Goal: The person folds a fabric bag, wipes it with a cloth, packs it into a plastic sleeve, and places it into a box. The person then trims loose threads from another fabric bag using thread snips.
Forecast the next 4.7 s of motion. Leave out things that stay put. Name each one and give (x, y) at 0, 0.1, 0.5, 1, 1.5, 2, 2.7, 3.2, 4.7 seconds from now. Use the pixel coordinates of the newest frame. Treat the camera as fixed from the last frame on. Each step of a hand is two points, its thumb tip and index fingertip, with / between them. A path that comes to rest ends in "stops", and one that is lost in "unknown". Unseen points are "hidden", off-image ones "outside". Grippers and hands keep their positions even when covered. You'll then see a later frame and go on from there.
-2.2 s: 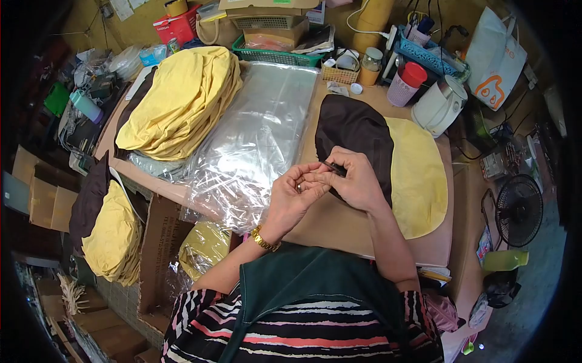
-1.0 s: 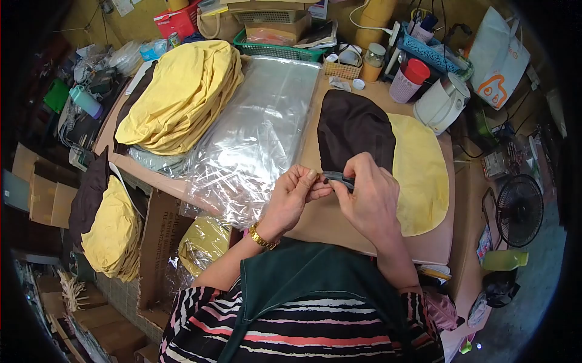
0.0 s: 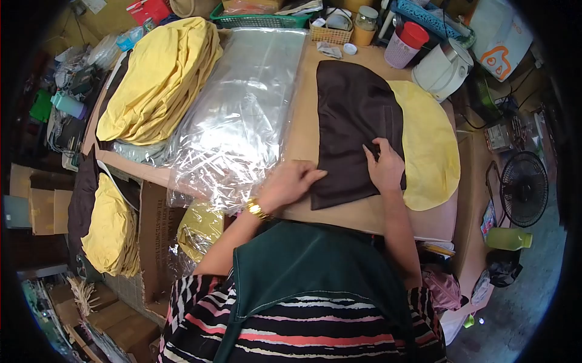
black thread snips: (376, 152) (375, 152) (352, 149) (383, 142) (372, 146) (351, 165) (359, 164) (325, 174) (374, 151)
left hand: (320, 173)/(308, 174) (297, 175)/(289, 179) (313, 161)/(306, 147) (292, 170)/(290, 152) (320, 163)/(315, 163) (306, 159)/(303, 164) (294, 162)/(299, 169) (294, 159)/(302, 170) (310, 177)/(306, 176)
right hand: (367, 149)/(377, 142) (367, 148)/(377, 142) (340, 151)/(350, 144) (371, 137)/(374, 144) (360, 141)/(364, 140) (330, 167)/(338, 163) (346, 158)/(348, 158) (328, 179)/(332, 169) (366, 149)/(375, 140)

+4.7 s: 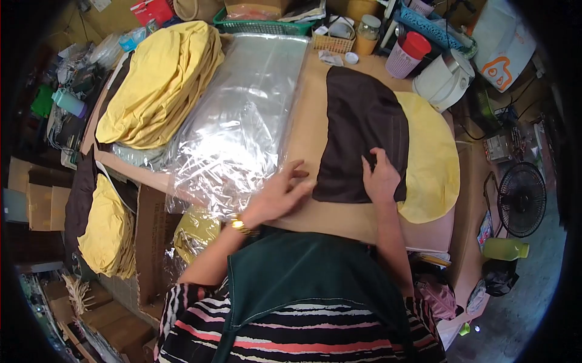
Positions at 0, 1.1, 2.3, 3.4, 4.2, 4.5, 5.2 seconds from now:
black thread snips: (373, 162) (365, 186) (332, 172) (335, 165) (328, 170) (350, 163) (346, 169)
left hand: (308, 188)/(304, 187) (335, 172)/(335, 165) (308, 188)/(310, 191) (293, 166)/(303, 168) (294, 168)/(304, 173) (271, 161)/(281, 168) (294, 165)/(306, 169)
right hand: (365, 160)/(374, 152) (343, 184)/(348, 189) (317, 172)/(315, 165) (323, 167)/(330, 156) (323, 172)/(332, 163) (329, 163)/(340, 162) (321, 172)/(331, 153)

